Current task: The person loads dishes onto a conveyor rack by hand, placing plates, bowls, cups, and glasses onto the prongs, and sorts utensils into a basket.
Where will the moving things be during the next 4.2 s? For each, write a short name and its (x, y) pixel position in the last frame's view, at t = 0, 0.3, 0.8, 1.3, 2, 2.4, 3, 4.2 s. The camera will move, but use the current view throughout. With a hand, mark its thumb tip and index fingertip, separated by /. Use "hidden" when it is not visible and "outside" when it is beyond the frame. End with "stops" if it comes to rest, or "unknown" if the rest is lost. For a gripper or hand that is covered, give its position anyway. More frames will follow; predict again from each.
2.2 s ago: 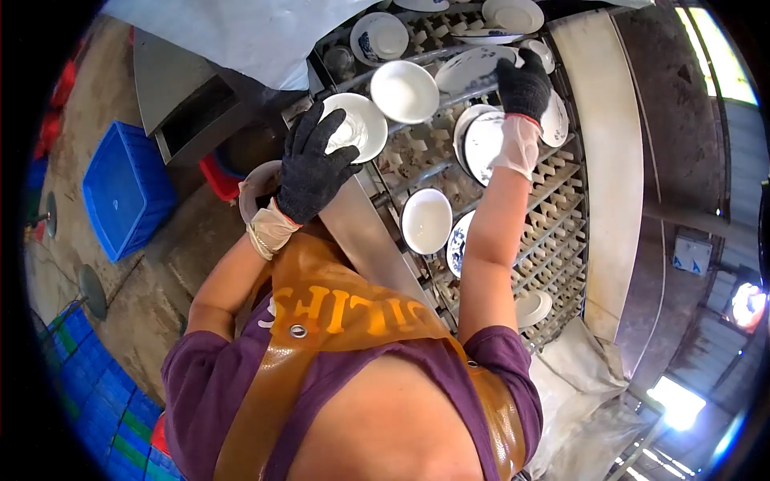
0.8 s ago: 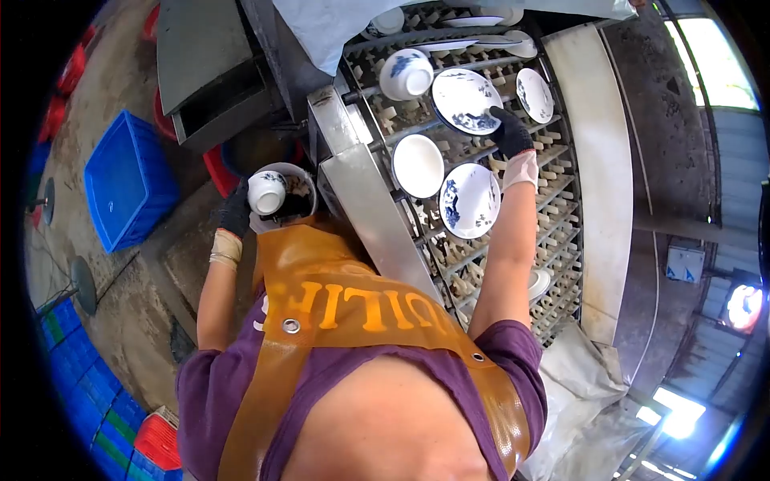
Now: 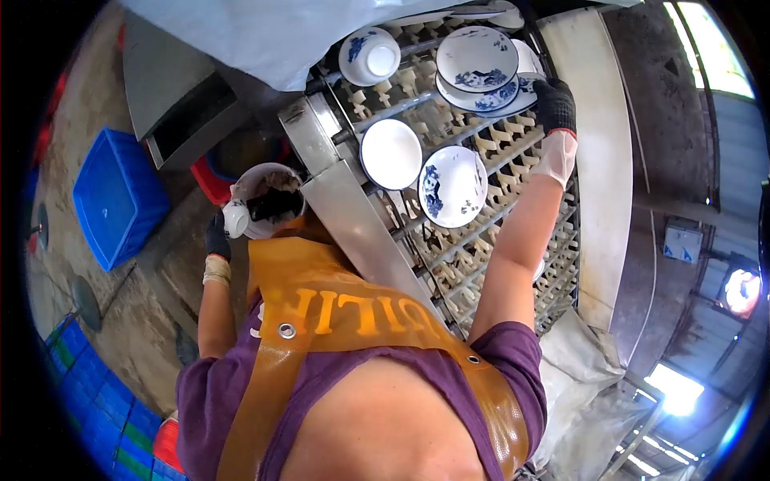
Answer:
white bowl with blue pattern: (236, 218) (241, 219) (248, 234) (258, 230) hidden hidden hidden hidden
blue-patterned plate: (476, 91) (476, 91) (443, 74) (449, 76) (458, 79) (458, 79) (458, 79) hidden
blue-patterned plate: (511, 103) (513, 262) stops
small patterned saucer: (527, 63) (524, 66) (525, 67) (525, 67) (525, 67) (520, 69) (572, 120) hidden
small white bowl: (391, 154) (391, 154) (391, 154) (391, 154) (391, 154) (392, 158) (433, 205) (433, 205)
wide blue-patterned bowl: (452, 186) (452, 186) (452, 186) (452, 186) (423, 235) (466, 215) stops
left hand: (218, 213)/(224, 209) (226, 211)/(231, 210) (236, 234)/(236, 227) (248, 225)/(248, 223) (430, 227)/(437, 218) (422, 188)/(432, 166) (437, 125)/(452, 116) (468, 281)/(475, 253)
right hand: (535, 83)/(537, 85) (505, 84)/(519, 80) (466, 60)/(462, 59) (497, 67)/(499, 57) (531, 144)/(529, 136) (543, 94)/(553, 92) (561, 101)/(560, 87) (486, 361)/(499, 361)

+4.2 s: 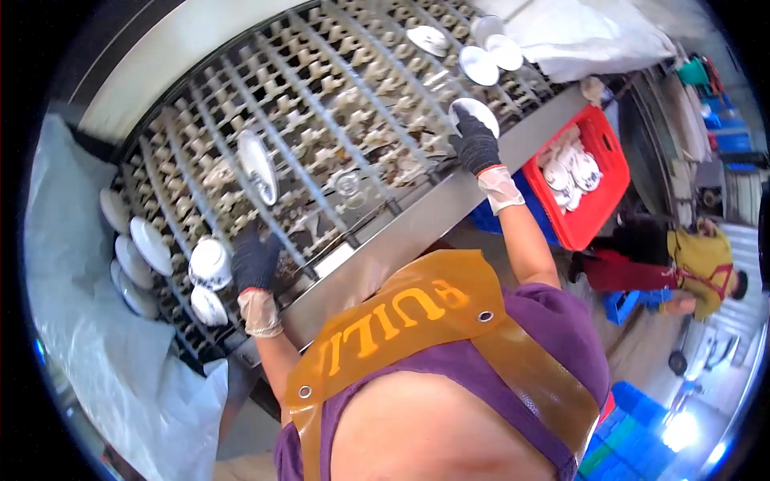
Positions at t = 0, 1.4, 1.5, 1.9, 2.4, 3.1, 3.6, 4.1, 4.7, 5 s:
small blue-patterned bowl: (474, 119) (426, 132) stops
small blue-patterned bowl: (504, 52) (501, 69) (494, 79) (490, 91) stops
clear drinking glass: hidden (436, 83) (437, 83) (433, 65) (436, 58) (422, 94) stops
clear drinking glass: hidden hidden hidden (515, 77) (492, 66) (506, 79) stops
clear drinking glass: hidden hidden (405, 22) (405, 22) (405, 22) (389, 28) (397, 15) (417, 25) hidden hidden
clear drinking glass: hidden (390, 7) (390, 7) (390, 7) (390, 7) (390, 7) (375, 9) stops
left hand: (276, 237)/(251, 225) (453, 87)/(424, 73) (455, 87)/(427, 73) (447, 68)/(428, 58) (451, 59)/(428, 50) (386, 41)/(359, 27) (385, 27)/(363, 22) (396, 29)/(369, 26) (450, 38)/(432, 22) (482, 121)/(471, 112)
right hand: (450, 138)/(456, 114) (510, 61)/(509, 50) (507, 72)/(506, 55) (526, 67)/(533, 44) (512, 57)/(510, 44) outside (384, 6)/outside outside (561, 82)/(560, 71) (556, 71)/(555, 65)

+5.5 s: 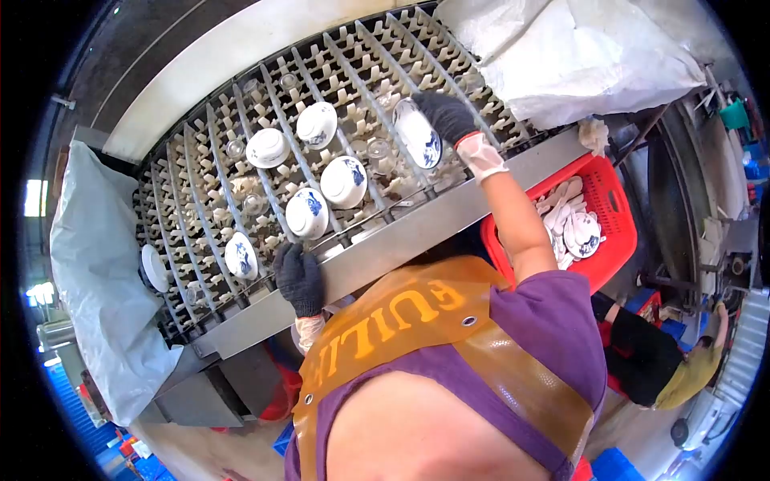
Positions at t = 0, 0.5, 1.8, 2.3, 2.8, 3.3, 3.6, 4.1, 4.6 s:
soiled white bowl: hidden hidden (542, 239) (556, 234) (525, 203) (474, 176) (490, 165) (476, 167) (490, 187)
small patterned plate: hidden hidden hidden hidden (485, 208) (467, 199) hidden hidden hidden
blue-rimmed plate: hidden hidden (528, 236) (541, 231) (503, 229) (475, 212) (489, 190) (483, 190) (494, 187)
left hand: (305, 255)/(299, 246) (324, 248)/(319, 242) (374, 218)/(373, 211) (413, 215)/(414, 206) (504, 203)/(505, 186) (464, 185)/(452, 156) (470, 187)/(459, 156) (460, 203)/(442, 173) (480, 194)/(463, 169)
right hand: (417, 103)/(420, 95) (468, 91)/(456, 76) (549, 246)/(548, 244) (569, 244)/(562, 241) (547, 208)/(537, 187) (484, 166)/(471, 155) (475, 157)/(452, 154) (476, 185)/(452, 173) (480, 209)/(461, 198)

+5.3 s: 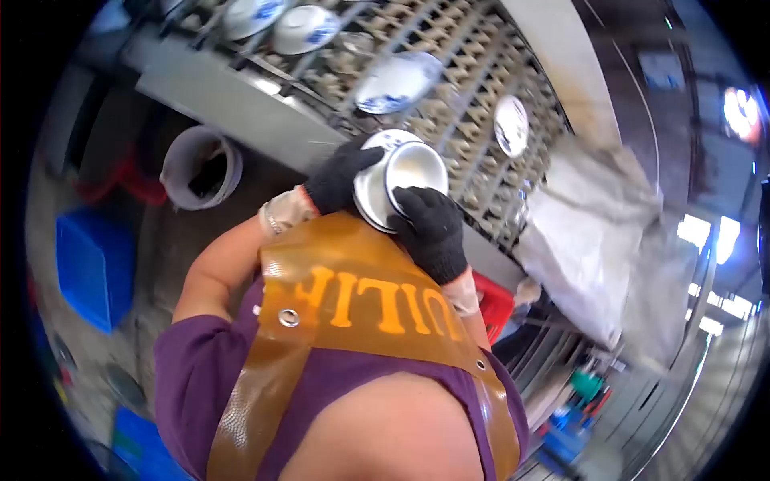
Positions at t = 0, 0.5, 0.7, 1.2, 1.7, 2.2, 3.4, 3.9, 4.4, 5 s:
soiled white bowl: (416, 176) (458, 152) stops
small patterned plate: (379, 174) (392, 184) (400, 185) (492, 82) stops
blue-rimmed plate: (371, 198) (384, 208) (391, 206) (423, 139) (431, 113) stops
shallow blue-patterned dish: (511, 125) (511, 125) (511, 125) (511, 125) (506, 111) (493, 114) stops
clear drinking glass: hidden hidden hidden hidden hidden (467, 182) (467, 182) (468, 182) (456, 189) (448, 188)
clear drinking glass: hidden hidden hidden hidden hidden hidden (489, 212) (504, 207) (488, 226) (488, 226)
clear drinking glass: hidden hidden hidden hidden hidden hidden hidden (536, 243) (535, 210) (532, 175)
left hand: (383, 153)/(397, 142) (378, 167)/(382, 153) (385, 164)/(390, 152) (411, 146)/(416, 142) (425, 144)/(430, 147) (361, 144)/(357, 127) (469, 199)/(479, 188) (468, 198)/(479, 165) (462, 200)/(467, 190) (439, 197)/(443, 190)
right hand: (395, 224)/(401, 194) (439, 187)/(446, 176) (450, 178)/(452, 171) (525, 96)/(532, 90) (526, 103)/(536, 96) (505, 75)/(513, 67) (507, 196)/(513, 187) (502, 208)/(513, 201) (527, 223)/(535, 221) (523, 179)/(534, 163)

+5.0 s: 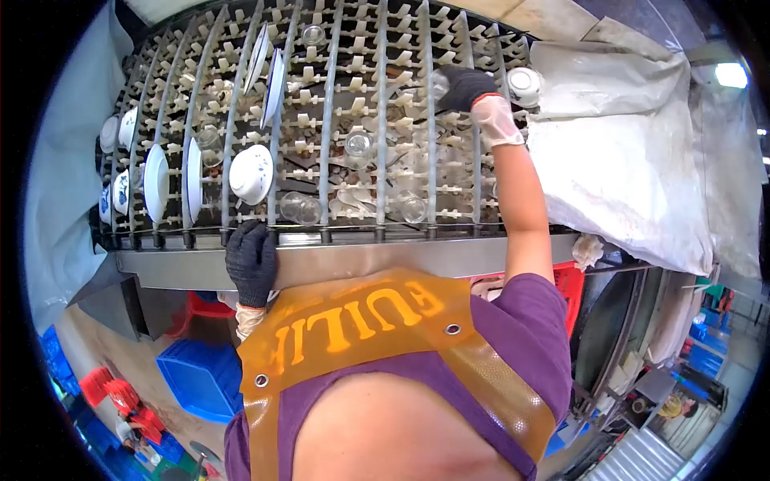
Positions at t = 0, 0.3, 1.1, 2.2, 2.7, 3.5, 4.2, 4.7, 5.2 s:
clear drinking glass: (440, 87) (413, 92) stops
black chopstick: hidden hidden hidden (401, 205) (373, 226) (400, 231) (420, 234) (440, 233) (452, 233)
white bowl with blue pattern: (523, 85) (523, 85) (523, 85) (519, 87) (500, 109) (460, 111) stops
small white bowl: hidden hidden hidden hidden (539, 95) (526, 94) stops
left hand: (268, 239)/(263, 229) (276, 241)/(273, 231) (292, 231)/(291, 220) (342, 199)/(365, 182) (325, 222)/(348, 197) (355, 225)/(380, 201) (381, 226)/(408, 204) (402, 225)/(428, 205) (418, 226)/(440, 207)
right hand: (441, 101)/(444, 69) (467, 40)/(467, 33) (462, 44)/(468, 32) (512, 74)/(531, 65) (503, 103)/(515, 91) (534, 113)/(539, 95) (506, 150)/(515, 130) (517, 168)/(528, 143) (553, 162)/(564, 149)

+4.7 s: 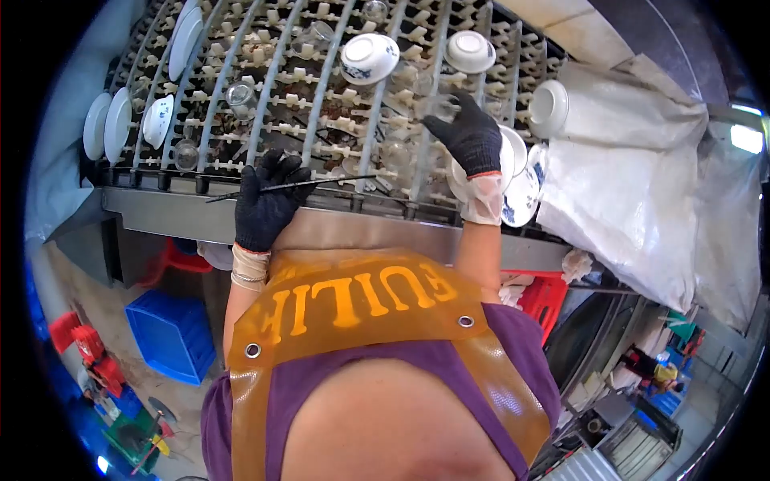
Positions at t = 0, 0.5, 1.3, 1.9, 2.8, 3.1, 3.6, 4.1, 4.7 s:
black chopstick: (291, 186) (306, 188) (337, 194) (359, 197) (398, 197) (393, 192) (411, 197) (419, 203) (440, 204)
blue-rimmed plate: (463, 174) (476, 168) (452, 158) stops
white bowl with blue pattern: hidden hidden (493, 155) (491, 156) (503, 105) stops
clear drinking glass: hidden hidden hidden hidden (539, 223) (539, 223) (521, 198) stops
shallow blue-patterned dish: (549, 108) (549, 108) (549, 108) (549, 108) (549, 108) (549, 108) (549, 108) (559, 108) (502, 139)
blue-patterned plate: hidden hidden (573, 122) (573, 122) (573, 122) (573, 122) (573, 122) (573, 122) (544, 109)
left hand: (244, 171)/(280, 152) (261, 174)/(292, 154) (293, 177)/(325, 157) (315, 180)/(345, 162) (360, 184)/(388, 165) (345, 189)/(372, 166) (368, 189)/(395, 166) (375, 195)/(401, 172) (399, 196)/(421, 172)
right hand: (424, 123)/(451, 98) (476, 119)/(495, 105) (482, 111)/(503, 82) (491, 146)/(494, 129) (541, 159)/(555, 142) (534, 192)/(543, 183) (515, 200)/(524, 186) (558, 115)/(567, 101) (558, 105)/(556, 98)

